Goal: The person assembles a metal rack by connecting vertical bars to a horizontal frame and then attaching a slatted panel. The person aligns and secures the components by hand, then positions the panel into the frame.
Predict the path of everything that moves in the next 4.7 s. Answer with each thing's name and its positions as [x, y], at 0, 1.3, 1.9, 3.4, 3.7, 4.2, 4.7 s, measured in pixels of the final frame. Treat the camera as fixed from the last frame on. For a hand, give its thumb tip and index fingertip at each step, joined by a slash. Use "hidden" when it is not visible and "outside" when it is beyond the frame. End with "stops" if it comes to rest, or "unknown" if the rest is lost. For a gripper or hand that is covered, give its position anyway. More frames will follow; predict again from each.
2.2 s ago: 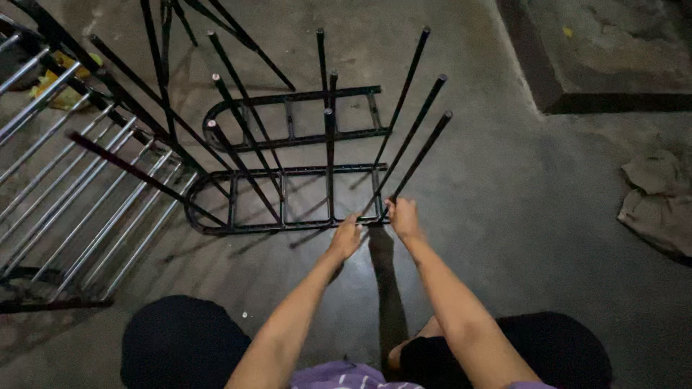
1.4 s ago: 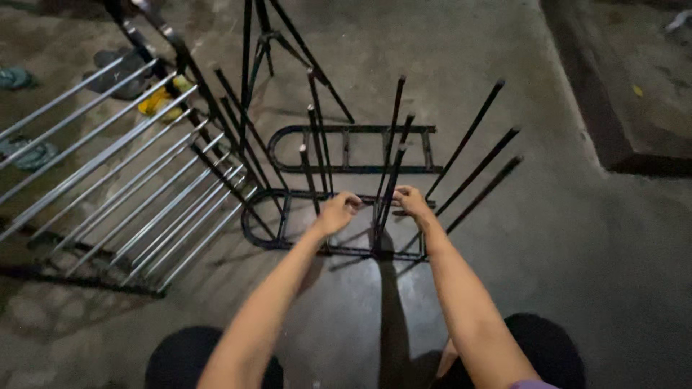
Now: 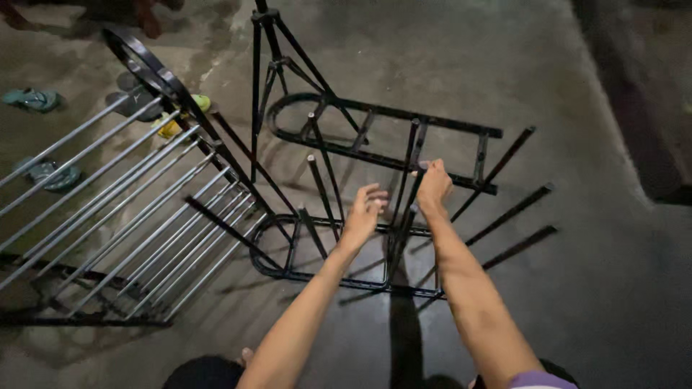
black ladder-shaped side panel: [384, 139] [397, 69] [396, 94] [354, 144] [351, 145] [350, 147] [348, 156]
left hand: [378, 201]/[377, 185] [274, 21]/[299, 15] [279, 37]/[276, 42] [236, 167]/[244, 170] [234, 169]/[246, 176] [255, 186]/[259, 176] [259, 190]/[262, 181]
right hand: [429, 162]/[428, 166] [459, 133]/[450, 117] [457, 134]/[453, 121] [388, 191]/[383, 205] [296, 201]/[290, 169] [303, 184]/[296, 161] [317, 192]/[309, 177]

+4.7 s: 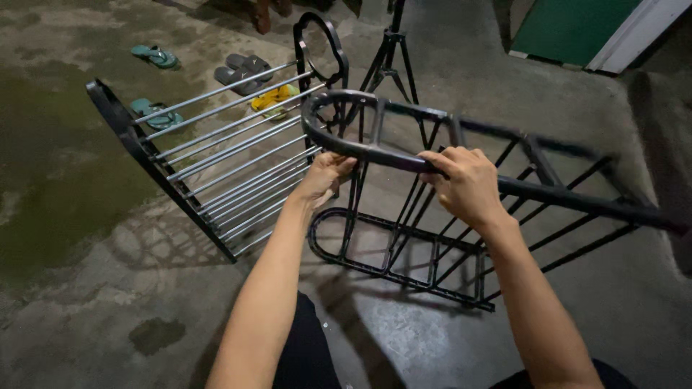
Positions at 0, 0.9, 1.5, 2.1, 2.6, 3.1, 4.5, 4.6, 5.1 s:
black rack frame with upright rods: [398, 251] [398, 251] [396, 251] [397, 251] [395, 250] [399, 249] [412, 250] stops
left hand: [354, 161]/[358, 152] [349, 158]/[350, 147] [348, 169]/[347, 157] [349, 167]/[348, 162] [344, 171]/[345, 160] [366, 117]/[346, 102] [375, 120]/[364, 107] [374, 121]/[364, 108] [375, 127]/[366, 104]
right hand: [425, 174]/[421, 158] [406, 183]/[399, 167] [408, 175]/[400, 159] [406, 174]/[400, 158] [407, 175]/[399, 159] [405, 179]/[400, 161] [440, 188]/[442, 182] stops

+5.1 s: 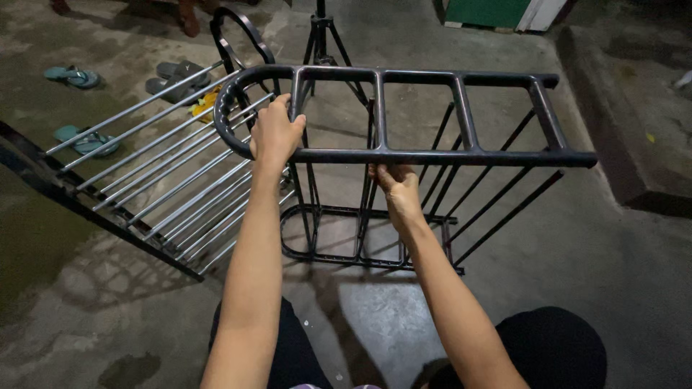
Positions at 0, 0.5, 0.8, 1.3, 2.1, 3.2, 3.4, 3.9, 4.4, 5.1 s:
black rack frame with upright rods: [368, 236] [368, 234] [367, 234] [365, 233] [364, 229] [370, 230] [370, 230] [382, 231] [389, 227] [392, 226]
left hand: [302, 118]/[289, 95] [302, 116]/[289, 92] [300, 116]/[286, 92] [305, 118]/[291, 99] [386, 169]/[362, 155] [379, 165]/[363, 152] stops
right hand: [379, 166]/[379, 161] [376, 170]/[379, 162] [376, 168]/[375, 163] [396, 159]/[383, 163] [384, 169]/[381, 163] [405, 174]/[401, 169] [467, 176]/[473, 172] [457, 165]/[462, 161] [459, 167]/[458, 164] [457, 167]/[458, 166]

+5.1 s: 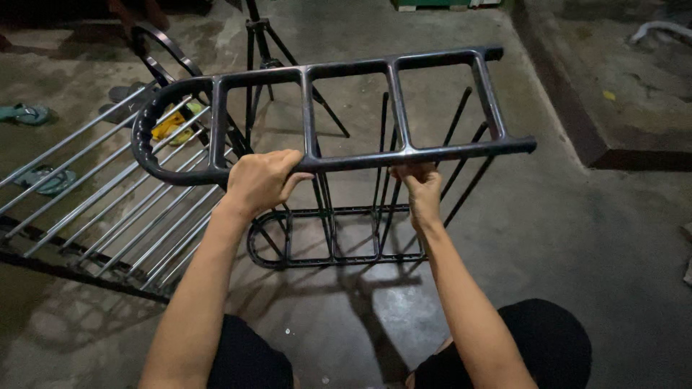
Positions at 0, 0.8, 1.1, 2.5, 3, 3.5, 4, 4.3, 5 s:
black rack frame with upright rods: [337, 234] [338, 236] [338, 236] [332, 238] [325, 241] [332, 239] [330, 240] [320, 242] [315, 245]
right hand: [398, 164]/[399, 163] [423, 163]/[418, 160] [490, 161]/[501, 156] [400, 165]/[403, 159] [398, 161]/[399, 153] [397, 169]/[404, 162] [315, 177]/[313, 168] [315, 174]/[316, 166] [347, 163]/[347, 153]

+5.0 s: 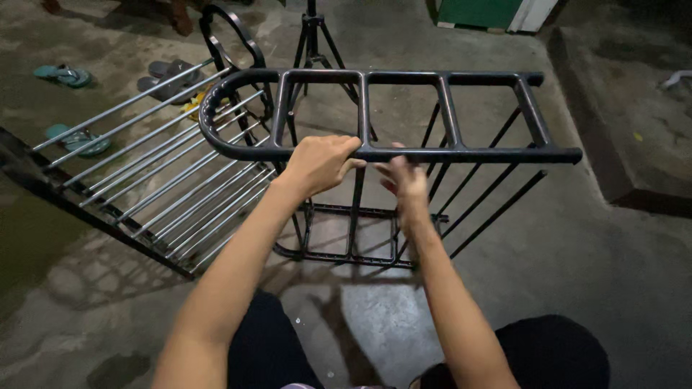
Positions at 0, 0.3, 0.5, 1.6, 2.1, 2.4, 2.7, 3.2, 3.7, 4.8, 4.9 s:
black rack frame with upright rods: [357, 233] [357, 233] [357, 233] [365, 220] [371, 222] stops
left hand: [362, 163]/[351, 148] [368, 161]/[351, 147] [372, 134]/[338, 143] [365, 134]/[347, 121] [362, 131]/[345, 120] [364, 128]/[348, 120] [363, 129]/[349, 121] [363, 130]/[350, 122] [364, 128]/[350, 120] [361, 127]/[345, 123] [361, 129]/[345, 123]
right hand: [398, 158]/[396, 149] [426, 148]/[412, 151] [418, 151]/[403, 150] [443, 177]/[441, 156] [445, 165]/[442, 161] [443, 163]/[441, 160] [442, 164]/[439, 162] [448, 167]/[446, 161] [450, 164]/[445, 160] [513, 181]/[501, 181] [537, 185]/[540, 186]

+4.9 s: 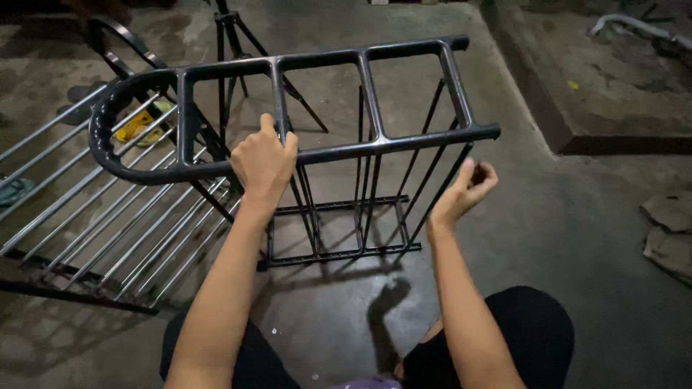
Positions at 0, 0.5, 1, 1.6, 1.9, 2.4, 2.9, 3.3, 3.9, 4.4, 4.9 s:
black rack frame with upright rods: [322, 230] [330, 229] [332, 228] [329, 226] [334, 229] [328, 227] [331, 221] [333, 221] [324, 228] stops
left hand: [288, 133]/[272, 130] [289, 133]/[273, 125] [290, 133]/[272, 124] [288, 133]/[271, 130] [291, 126]/[272, 138] [293, 122]/[273, 129] [292, 123]/[273, 128] [292, 124]/[275, 129] [295, 125]/[275, 130] [294, 125]/[275, 131] [291, 128]/[271, 116]
right hand: [474, 160]/[479, 160] [462, 151]/[463, 141] [466, 154]/[466, 146] [476, 133]/[466, 142] [476, 138]/[468, 142] [476, 136]/[465, 130] [459, 117]/[458, 110] [476, 121]/[470, 110] [455, 104]/[459, 110] [456, 117]/[466, 110] [454, 114]/[463, 99]

